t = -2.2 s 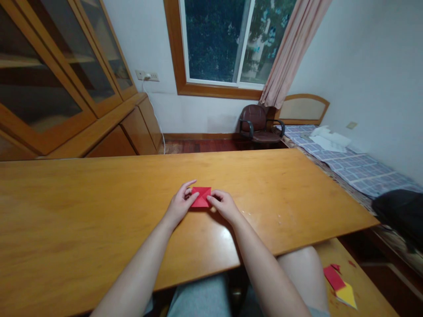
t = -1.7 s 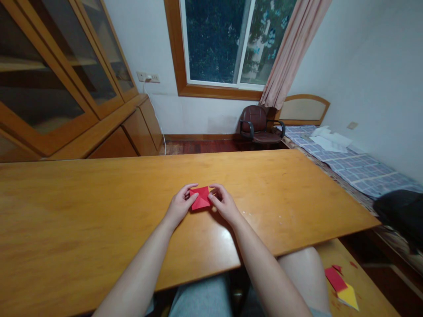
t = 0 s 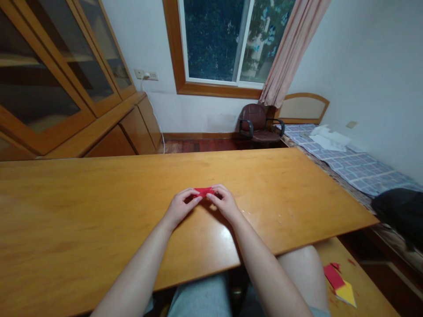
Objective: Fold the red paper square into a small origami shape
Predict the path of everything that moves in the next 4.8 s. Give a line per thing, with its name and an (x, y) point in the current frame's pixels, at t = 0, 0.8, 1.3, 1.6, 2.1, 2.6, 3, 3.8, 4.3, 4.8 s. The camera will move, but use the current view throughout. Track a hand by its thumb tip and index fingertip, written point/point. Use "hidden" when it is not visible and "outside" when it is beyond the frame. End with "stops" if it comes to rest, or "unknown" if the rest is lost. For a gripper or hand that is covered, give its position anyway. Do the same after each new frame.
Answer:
red origami paper: (204, 192) (205, 195) (205, 195) (205, 195) (205, 196) (205, 197) (205, 198) (204, 196) (206, 198) (204, 203)
right hand: (208, 195)/(207, 195) (206, 198)/(208, 199) (208, 195)/(213, 189) (210, 195)/(213, 187) (209, 196)/(212, 188) (210, 195)/(215, 184) (207, 197)/(212, 186) (208, 195)/(211, 186) (208, 194)/(210, 189) (206, 198)/(207, 190)

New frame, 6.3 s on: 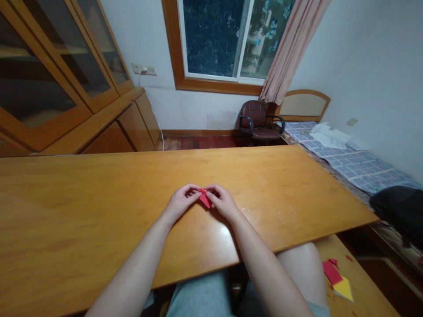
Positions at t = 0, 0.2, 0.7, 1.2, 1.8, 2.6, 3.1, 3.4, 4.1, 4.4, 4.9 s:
red origami paper: (205, 199) (203, 195) (203, 194) (206, 193) (206, 190) (203, 195) stops
right hand: (208, 194)/(204, 191) (204, 197)/(205, 187) (208, 192)/(208, 190) (211, 191)/(210, 189) (213, 186)/(208, 189) (207, 192)/(208, 194) (207, 195)/(206, 189) (206, 196)/(205, 190) (207, 192)/(206, 189) stops

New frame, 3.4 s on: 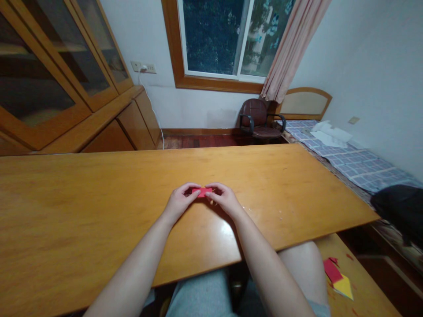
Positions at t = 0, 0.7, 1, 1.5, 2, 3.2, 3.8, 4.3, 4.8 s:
right hand: (206, 194)/(205, 188) (208, 191)/(207, 188) stops

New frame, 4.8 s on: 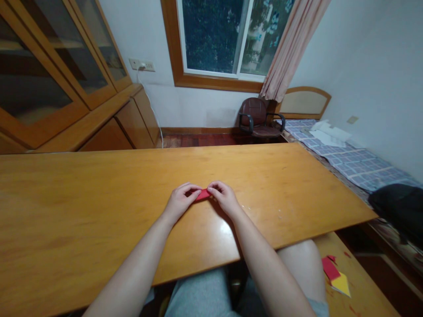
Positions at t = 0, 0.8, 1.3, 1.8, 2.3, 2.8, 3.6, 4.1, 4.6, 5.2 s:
right hand: (209, 189)/(208, 190) (207, 191)/(207, 186) (208, 189)/(210, 185) (207, 191)/(210, 184) (210, 188)/(214, 183) (207, 191)/(210, 183) (211, 188)/(215, 180) (203, 194)/(203, 194) stops

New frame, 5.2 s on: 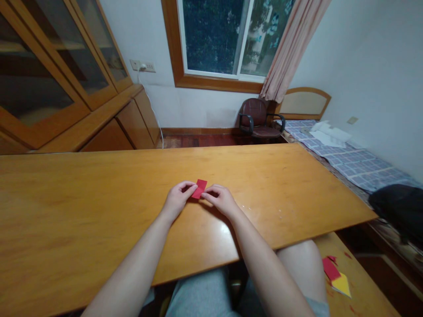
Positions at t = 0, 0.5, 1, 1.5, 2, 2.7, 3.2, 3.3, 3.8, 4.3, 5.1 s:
red origami paper: (200, 189) (199, 189) (198, 187) (202, 191) (204, 192) (206, 195) (204, 200) (205, 199) (204, 201) (200, 198) (203, 196)
left hand: (197, 187)/(197, 188) (197, 187)/(196, 187) (196, 185)/(195, 186) (200, 190)/(199, 190) (200, 191)/(199, 192) (202, 196)/(201, 193) (201, 193)/(200, 196) stops
right hand: (202, 196)/(201, 196) (202, 198)/(202, 200) (202, 199)/(201, 201) (206, 191)/(206, 194) (207, 192)/(207, 195) (208, 192)/(208, 197) (205, 196)/(208, 202) (206, 194)/(208, 201) (205, 195)/(206, 200) (205, 194)/(205, 198) (208, 191)/(207, 194)

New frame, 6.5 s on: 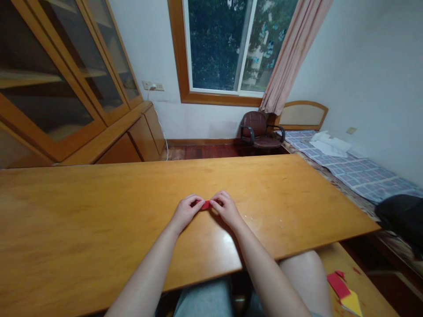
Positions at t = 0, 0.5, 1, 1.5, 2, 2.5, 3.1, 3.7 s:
left hand: (204, 201)/(203, 205) (204, 203)/(204, 207) (194, 194)/(195, 195) (205, 202)/(205, 205) (205, 203)/(205, 206) (202, 200)/(202, 203) (203, 202)/(203, 206) (197, 196)/(197, 198)
right hand: (211, 202)/(211, 204) (211, 202)/(212, 206) (217, 198)/(216, 202) (212, 202)/(211, 204) (211, 204)/(212, 206) (212, 200)/(212, 198) (211, 202)/(210, 205) (218, 197)/(217, 202)

